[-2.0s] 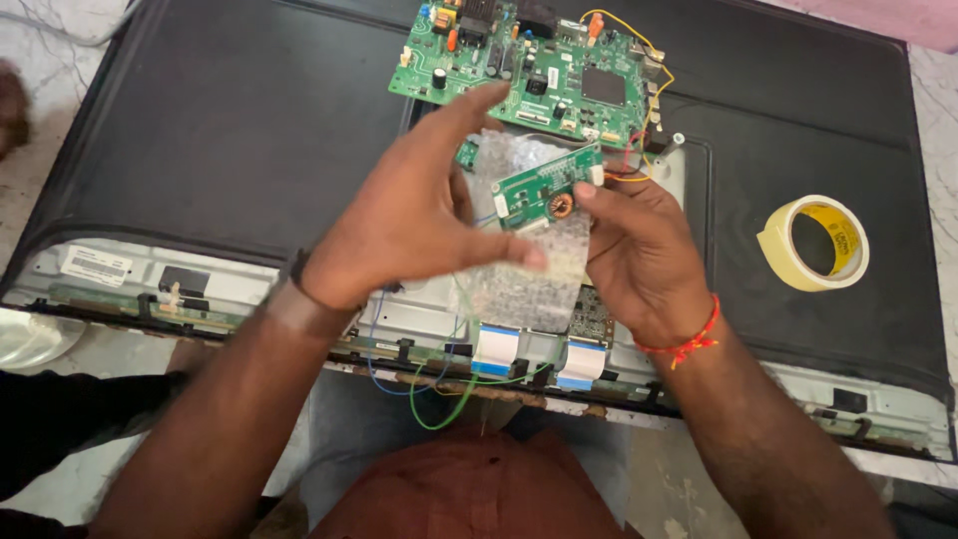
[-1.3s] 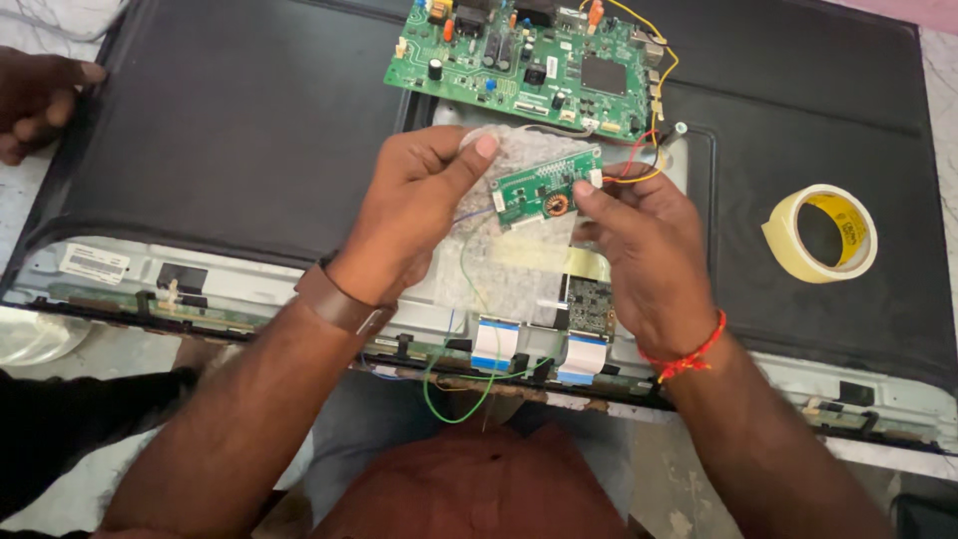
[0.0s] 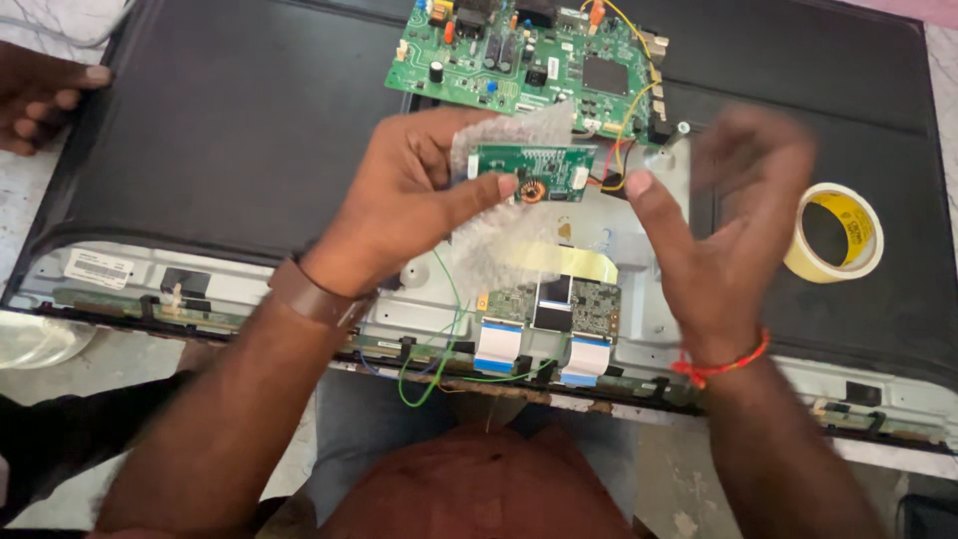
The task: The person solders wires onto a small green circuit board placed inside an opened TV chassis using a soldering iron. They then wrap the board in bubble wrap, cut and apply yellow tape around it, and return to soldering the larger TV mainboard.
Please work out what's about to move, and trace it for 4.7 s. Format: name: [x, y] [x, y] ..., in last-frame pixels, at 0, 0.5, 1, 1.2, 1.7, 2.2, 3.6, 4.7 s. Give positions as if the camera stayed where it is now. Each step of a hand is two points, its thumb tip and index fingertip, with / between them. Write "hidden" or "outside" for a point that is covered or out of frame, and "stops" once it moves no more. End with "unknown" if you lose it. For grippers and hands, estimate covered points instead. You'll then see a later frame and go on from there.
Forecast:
small green circuit board: [530, 171] [525, 146] [547, 166] [548, 174] [549, 165] [533, 173] [533, 172] [523, 180]
piece of bubble wrap: [509, 207] [522, 194] [557, 213] [554, 162] [556, 141] [529, 151] [533, 170] [523, 178]
left hand: [509, 185]/[524, 136] [508, 157]/[523, 114] [528, 179]/[550, 130] [526, 180]/[553, 142] [525, 190]/[553, 156] [523, 190]/[504, 77] [524, 192]/[526, 169] [518, 186]/[526, 172]
right hand: [616, 180]/[687, 127] [593, 168]/[592, 95] [580, 210]/[582, 186] [563, 172]/[576, 149] [566, 155]/[604, 128] [533, 224]/[532, 174] [556, 205]/[529, 105] [563, 204]/[555, 180]

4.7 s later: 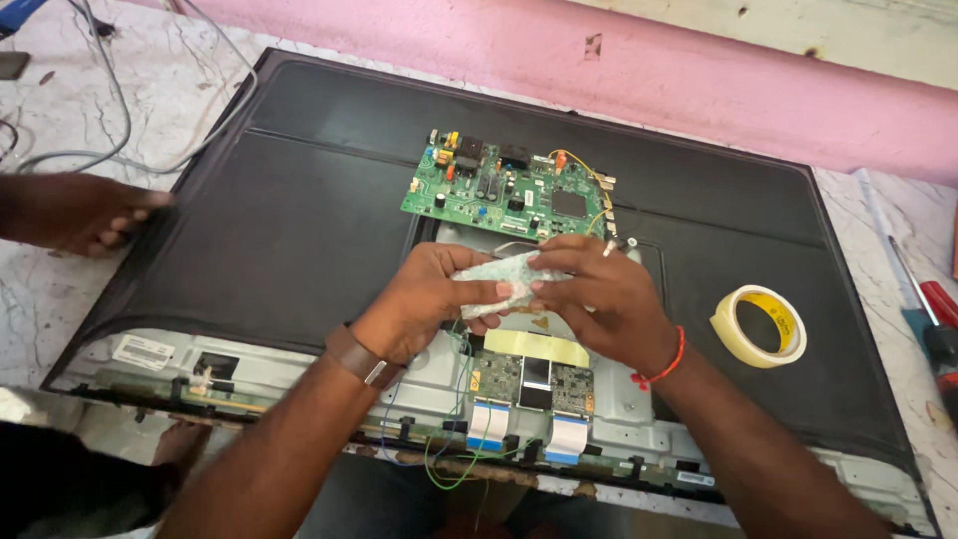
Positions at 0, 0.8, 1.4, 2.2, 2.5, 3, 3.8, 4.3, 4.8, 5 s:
left hand: [505, 290]/[511, 278] [511, 320]/[515, 294] [508, 312]/[518, 286] [519, 316]/[516, 298] [519, 313]/[515, 299] [519, 311]/[517, 295] [524, 309]/[526, 287] [527, 302]/[527, 267] [526, 306]/[530, 270] [521, 313]/[525, 287]
right hand: [541, 304]/[534, 285] [547, 306]/[539, 268] [553, 306]/[542, 271] [552, 309]/[540, 274] [551, 311]/[537, 273] [565, 289]/[546, 253] [415, 225]/[392, 198] [275, 194]/[255, 193] [432, 249]/[417, 183] [553, 327]/[531, 234]

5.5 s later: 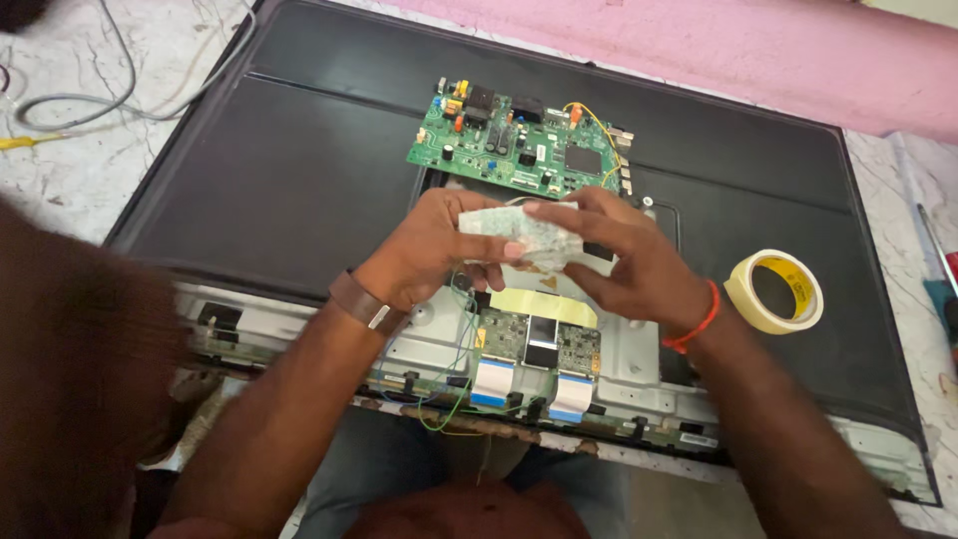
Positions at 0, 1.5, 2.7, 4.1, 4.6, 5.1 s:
small green circuit board: [519, 234] [527, 213] [517, 208] [537, 226] stops
piece of bubble wrap: [519, 234] [527, 213] [517, 208] [537, 226] stops
left hand: [507, 254]/[518, 233] [492, 207]/[512, 215] [488, 210]/[506, 213] [479, 232]/[480, 177] [486, 238]/[488, 216] [495, 251]/[482, 215]
right hand: [570, 276]/[544, 210] [569, 234]/[563, 212] [566, 224]/[572, 152] [565, 248]/[560, 202] stops

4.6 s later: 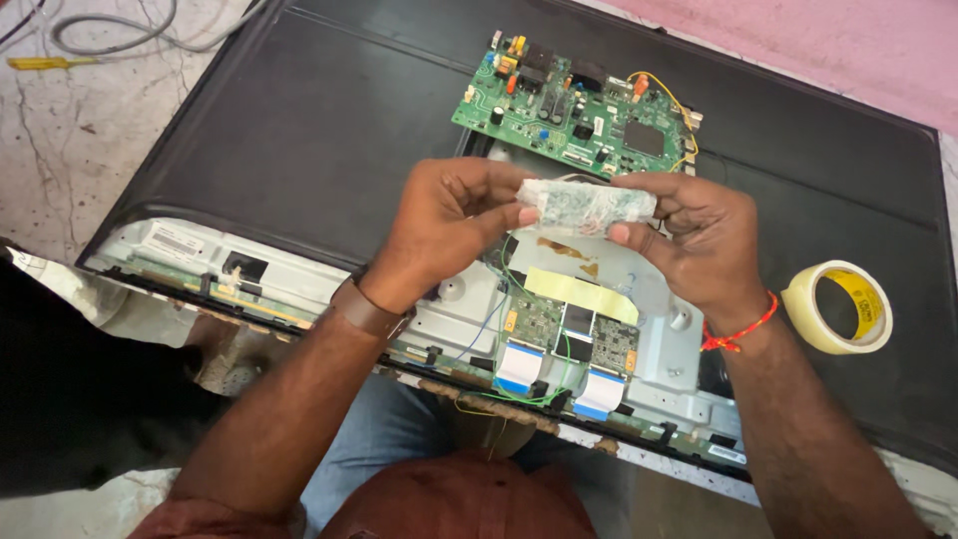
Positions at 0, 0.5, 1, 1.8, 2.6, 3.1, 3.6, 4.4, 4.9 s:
left hand: [530, 212]/[535, 187] [539, 227]/[528, 186] [527, 209]/[526, 209] [517, 235]/[526, 218] [517, 236]/[524, 213] [528, 223]/[527, 223] [531, 224]/[526, 227] [525, 222]/[521, 229] [522, 225]/[521, 230]

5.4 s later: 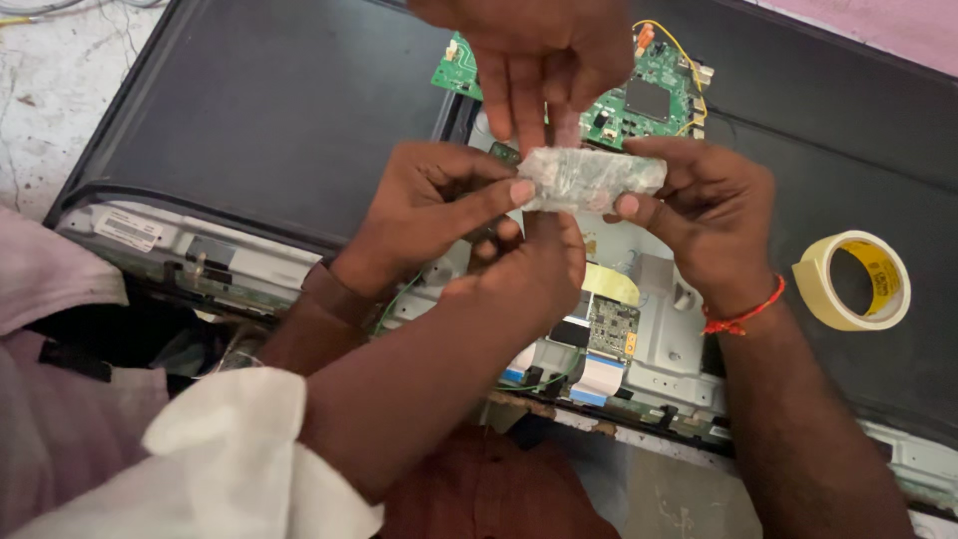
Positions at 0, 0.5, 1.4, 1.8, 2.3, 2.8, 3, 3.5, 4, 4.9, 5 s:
small green circuit board: [591, 180] [593, 179] [590, 187] [586, 180] [586, 180] [602, 185] [597, 186] [584, 185] [582, 191] [574, 207] [566, 215]
piece of bubble wrap: [591, 180] [593, 179] [590, 187] [586, 180] [586, 180] [603, 185] [597, 186] [584, 185] [583, 191] [574, 205] [564, 211]
left hand: [519, 190]/[524, 199] [518, 193]/[523, 197] [510, 203]/[521, 199] [504, 194]/[514, 193] [505, 193]/[514, 187] [509, 200]/[514, 195] [514, 200]/[519, 198] [506, 203]/[524, 203] [485, 196]/[496, 192] [498, 259]/[514, 137] [508, 265]/[525, 175]
right hand: [619, 204]/[627, 150] [622, 206]/[628, 150] [620, 214]/[630, 157] [621, 211]/[628, 152] [620, 211]/[627, 150] [623, 211]/[628, 154] [627, 208]/[631, 154] [622, 206]/[623, 150] [611, 223]/[609, 166] [621, 218]/[625, 195] [625, 220]/[624, 207]

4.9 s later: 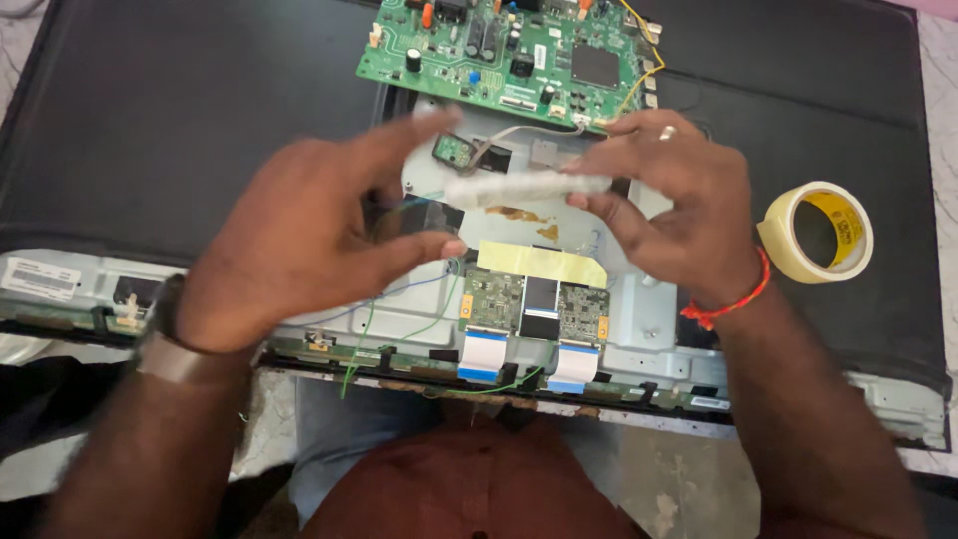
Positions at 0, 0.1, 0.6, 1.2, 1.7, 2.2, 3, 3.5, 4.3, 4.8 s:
small green circuit board: [527, 189] [519, 198] [526, 239] [517, 224] [517, 224] [517, 224] [517, 224] [517, 224] hidden hidden
piece of bubble wrap: [527, 187] [516, 195] [526, 236] [514, 227] stops
roll of yellow tape: [817, 234] [817, 234] [817, 234] [817, 234] [818, 196] [484, 326] [396, 483] outside outside outside
left hand: [450, 257]/[449, 122] [461, 263]/[467, 164] [481, 273]/[479, 243] [467, 289]/[462, 234] [280, 459]/[257, 206] [470, 413]/[457, 334] outside/[416, 473] outside/[403, 456] outside/[403, 449] outside/[388, 425]
right hand: [577, 195]/[577, 171] [581, 197]/[578, 184] [596, 247]/[566, 233] [712, 238]/[758, 183] [783, 248]/[808, 243] [507, 383]/[500, 339] [490, 435]/[491, 438] [496, 410]/[503, 387] [326, 245]/[246, 151] [102, 343]/[55, 265]

